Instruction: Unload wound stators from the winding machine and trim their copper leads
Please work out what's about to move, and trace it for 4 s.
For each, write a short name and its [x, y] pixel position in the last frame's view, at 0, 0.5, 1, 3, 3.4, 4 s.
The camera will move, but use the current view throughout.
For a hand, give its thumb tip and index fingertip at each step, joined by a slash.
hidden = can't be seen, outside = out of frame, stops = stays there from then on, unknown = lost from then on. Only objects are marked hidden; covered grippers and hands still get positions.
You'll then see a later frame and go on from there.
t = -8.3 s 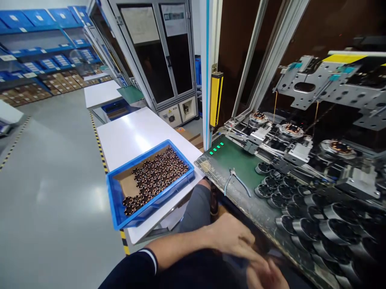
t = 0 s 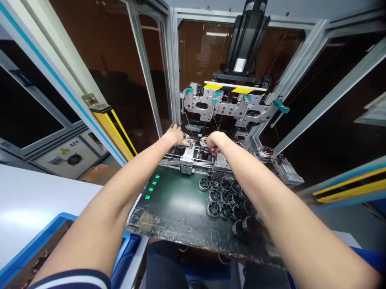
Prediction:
copper-wound stator: [183, 137] [182, 147] [163, 194] [164, 188] stops
copper-wound stator: [206, 142] [206, 143] hidden [177, 187] stops
copper-wound stator: [239, 145] [239, 145] [239, 145] [171, 208] [165, 204] [159, 198]
copper-wound stator: [267, 152] [267, 152] [267, 152] [266, 152] [234, 169] [175, 201]
left hand: [192, 146]/[182, 140] [182, 158]/[176, 155] [165, 205]/[160, 202] [182, 207]/[175, 191] unknown

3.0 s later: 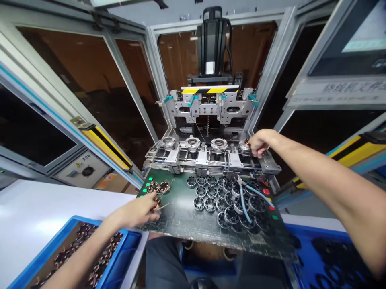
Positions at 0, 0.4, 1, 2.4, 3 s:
copper-wound stator: [156, 203] [154, 200] [152, 196] [153, 200] hidden
copper-wound stator: [249, 145] [216, 165] [162, 198] [165, 194] [165, 194]

